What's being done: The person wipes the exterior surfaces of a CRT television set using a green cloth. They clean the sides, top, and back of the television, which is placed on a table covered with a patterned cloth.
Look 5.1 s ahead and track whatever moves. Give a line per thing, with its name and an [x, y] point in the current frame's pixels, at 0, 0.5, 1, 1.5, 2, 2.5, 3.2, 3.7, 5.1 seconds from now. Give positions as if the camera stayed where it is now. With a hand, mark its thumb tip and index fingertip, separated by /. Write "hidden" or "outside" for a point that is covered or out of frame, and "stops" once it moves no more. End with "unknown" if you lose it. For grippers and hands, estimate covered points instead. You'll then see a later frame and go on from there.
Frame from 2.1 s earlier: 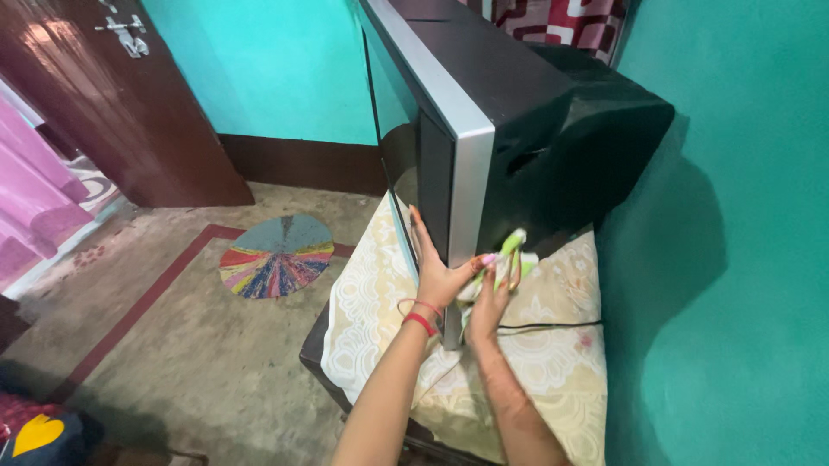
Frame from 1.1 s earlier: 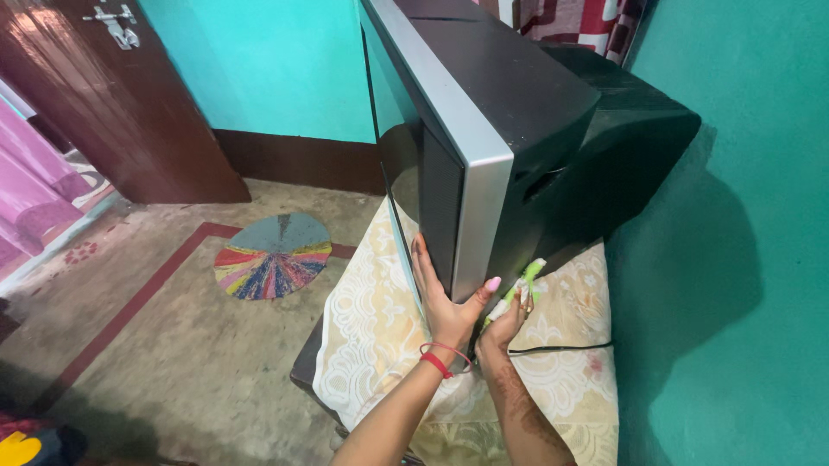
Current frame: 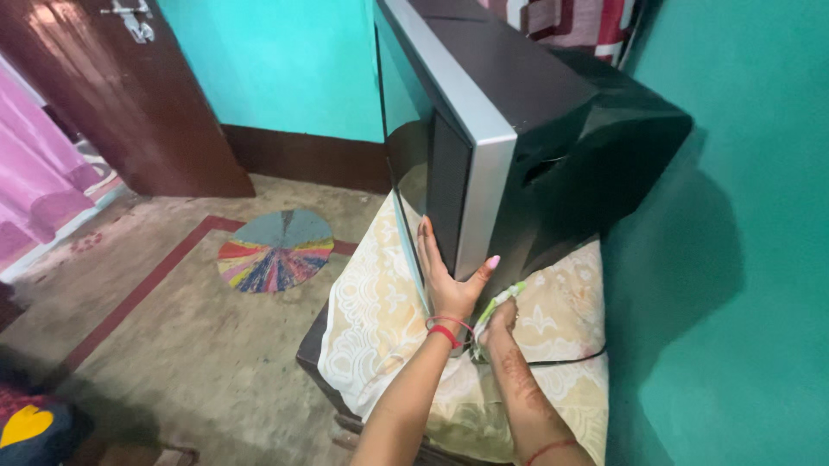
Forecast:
green and white cloth: [494, 308] [490, 315] [565, 272] [586, 309] [566, 275] [586, 253] [620, 258] [618, 235] [637, 146]
left hand: [497, 260]/[423, 220] [496, 267]/[421, 225] [542, 289]/[551, 253] [553, 276]/[551, 254] [559, 219]/[568, 227] [580, 183]/[587, 188] [592, 232]/[589, 203] [612, 197]/[621, 154] [653, 62]/[592, 70]
right hand: [492, 293]/[492, 288] [503, 301]/[505, 294] [612, 243]/[584, 231] [642, 228]/[616, 225] [618, 207]/[618, 200] [585, 250]/[573, 233] [641, 231]/[647, 226] [656, 185]/[627, 183] [583, 143]/[609, 117]

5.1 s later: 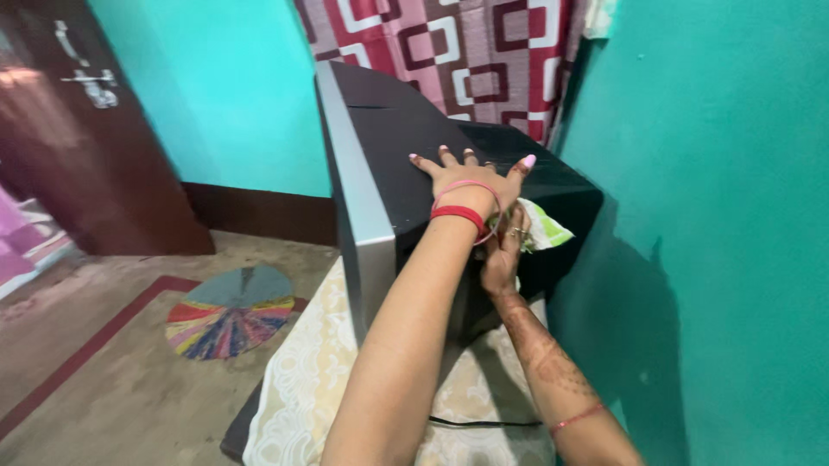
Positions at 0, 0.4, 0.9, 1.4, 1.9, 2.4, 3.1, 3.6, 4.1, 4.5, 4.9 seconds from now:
green and white cloth: [538, 228] [561, 224] [565, 226] [574, 218] [584, 214] [593, 208] [596, 204] [549, 285] [589, 210] [588, 226] [590, 230]
left hand: [528, 162]/[486, 162] [534, 166]/[492, 162] [541, 143]/[490, 167] [542, 144]/[505, 171] [538, 164]/[513, 174] [560, 189]/[545, 193] [572, 191]/[558, 182] [571, 179]/[557, 181] [574, 181]/[564, 181] stops
right hand: [489, 225]/[512, 201] [505, 205]/[509, 201] [518, 214]/[517, 194] [527, 217]/[522, 192] [542, 210]/[537, 190] [547, 203]/[551, 183] [579, 205]/[583, 179] [554, 274]/[569, 263] [572, 210]/[594, 195] [572, 198]/[596, 188] [577, 198]/[603, 200]

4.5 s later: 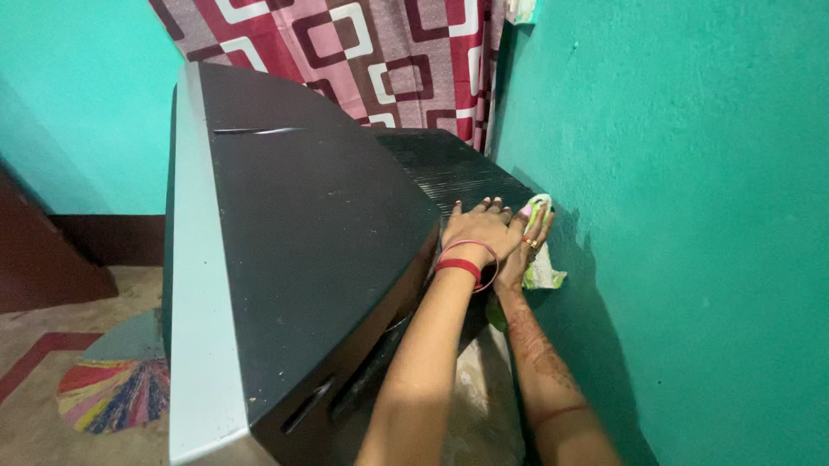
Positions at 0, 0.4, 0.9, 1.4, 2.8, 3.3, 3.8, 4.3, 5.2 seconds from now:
green and white cloth: [540, 252] [542, 256] [535, 270] [528, 287] [479, 396] [468, 361] [448, 358] [428, 417] [484, 267]
left hand: [521, 215]/[508, 205] [526, 216]/[509, 208] [528, 216]/[509, 208] [530, 216]/[511, 207] [492, 331]/[490, 303] [445, 370]/[441, 362] [465, 391]/[452, 361] [477, 399]/[463, 360] [472, 313]/[456, 249]
right hand: [518, 222]/[543, 206] [524, 221]/[551, 218] [526, 245]/[548, 237] [521, 263]/[542, 254] [494, 344]/[497, 333] [471, 327]/[478, 310] [457, 369]/[449, 352] [482, 377]/[458, 354] [471, 268]/[480, 247]

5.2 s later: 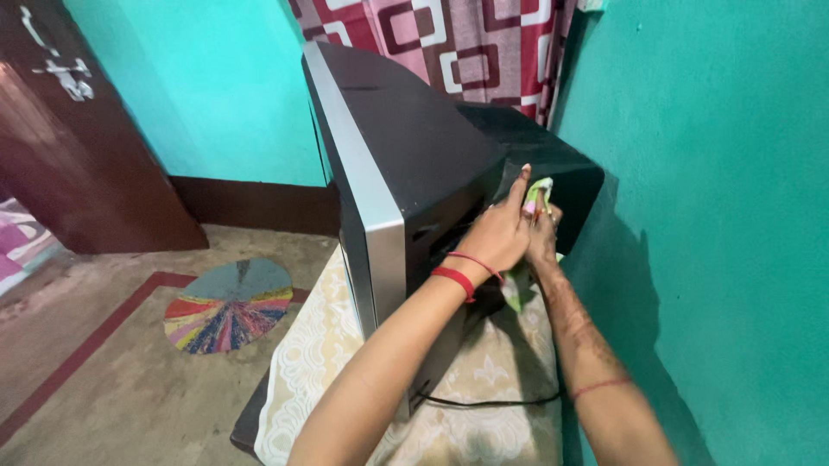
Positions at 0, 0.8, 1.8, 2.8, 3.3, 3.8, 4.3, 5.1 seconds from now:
green and white cloth: [535, 207] [534, 253] [512, 256] [495, 300] [490, 295] [526, 251] [522, 272] [496, 319]
left hand: [526, 209]/[517, 166] [488, 154]/[473, 133] [490, 152]/[474, 135] [489, 154]/[475, 134] [493, 158]/[478, 133] [503, 210]/[509, 168] [513, 211]/[509, 178] [524, 221]/[510, 181]
right hand: [524, 206]/[533, 191] [544, 231]/[560, 211] [520, 228]/[513, 214] [499, 259]/[485, 235] [491, 269]/[484, 252] [532, 224]/[534, 208] [519, 245]/[514, 226] [491, 266]/[489, 254]

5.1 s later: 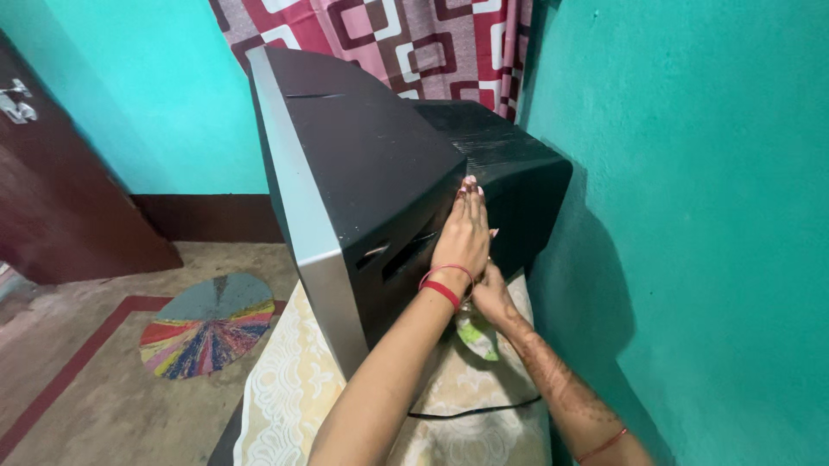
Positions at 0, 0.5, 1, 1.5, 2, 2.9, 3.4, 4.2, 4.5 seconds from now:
green and white cloth: [475, 330] [468, 335] [514, 270] [502, 260] [478, 337] [466, 364] [508, 311] [488, 297] [481, 304]
left hand: [494, 229]/[476, 188] [503, 228]/[485, 192] [511, 253]/[504, 196] [507, 245]/[507, 193] [519, 245]/[496, 191] [504, 245]/[485, 209] [491, 280]/[496, 253] [466, 297]/[470, 290] [465, 301]/[463, 280]
right hand: [466, 275]/[463, 261] [461, 305]/[452, 291] [514, 246]/[518, 229] [507, 234]/[506, 232] [479, 262]/[486, 257] [449, 300]/[452, 289] [506, 287]/[517, 262] [491, 268]/[494, 256] [479, 283]/[474, 273]

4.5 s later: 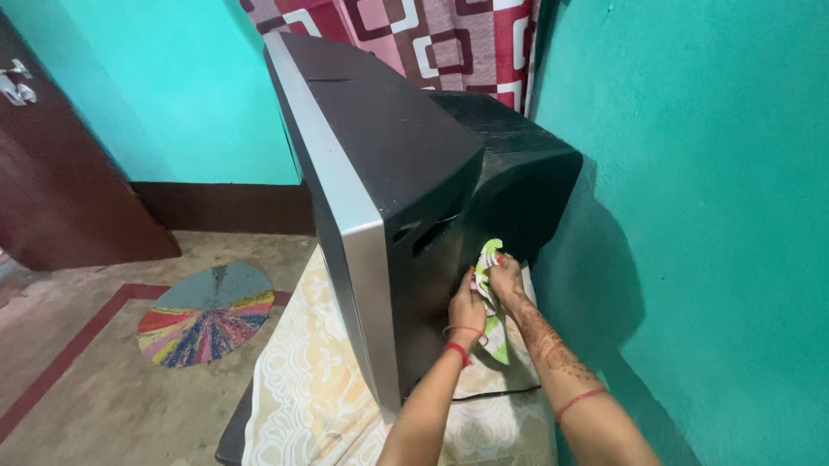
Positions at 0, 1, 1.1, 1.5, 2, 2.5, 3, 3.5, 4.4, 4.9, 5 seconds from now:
green and white cloth: [490, 291] [476, 302] [480, 298] [505, 289] [495, 274] [482, 274] [470, 292] [505, 275] [483, 287] [468, 306] [468, 309]
left hand: [475, 287]/[472, 267] [473, 320]/[464, 300] [474, 319]/[468, 298] [471, 316]/[467, 290] [475, 311]/[469, 287] [485, 315]/[463, 294] [489, 339]/[456, 313] [507, 319]/[492, 288] [481, 321]/[475, 300] [476, 335]/[463, 312] [475, 336]/[462, 316]
right hand: [488, 270]/[483, 260] [481, 303]/[470, 292] [490, 295]/[481, 285] [516, 261]/[520, 246] [492, 272]/[499, 250] [478, 289]/[490, 260] [467, 314]/[468, 287] [507, 274]/[514, 262] [484, 290]/[483, 277] [471, 309]/[468, 295] [470, 310]/[464, 299]

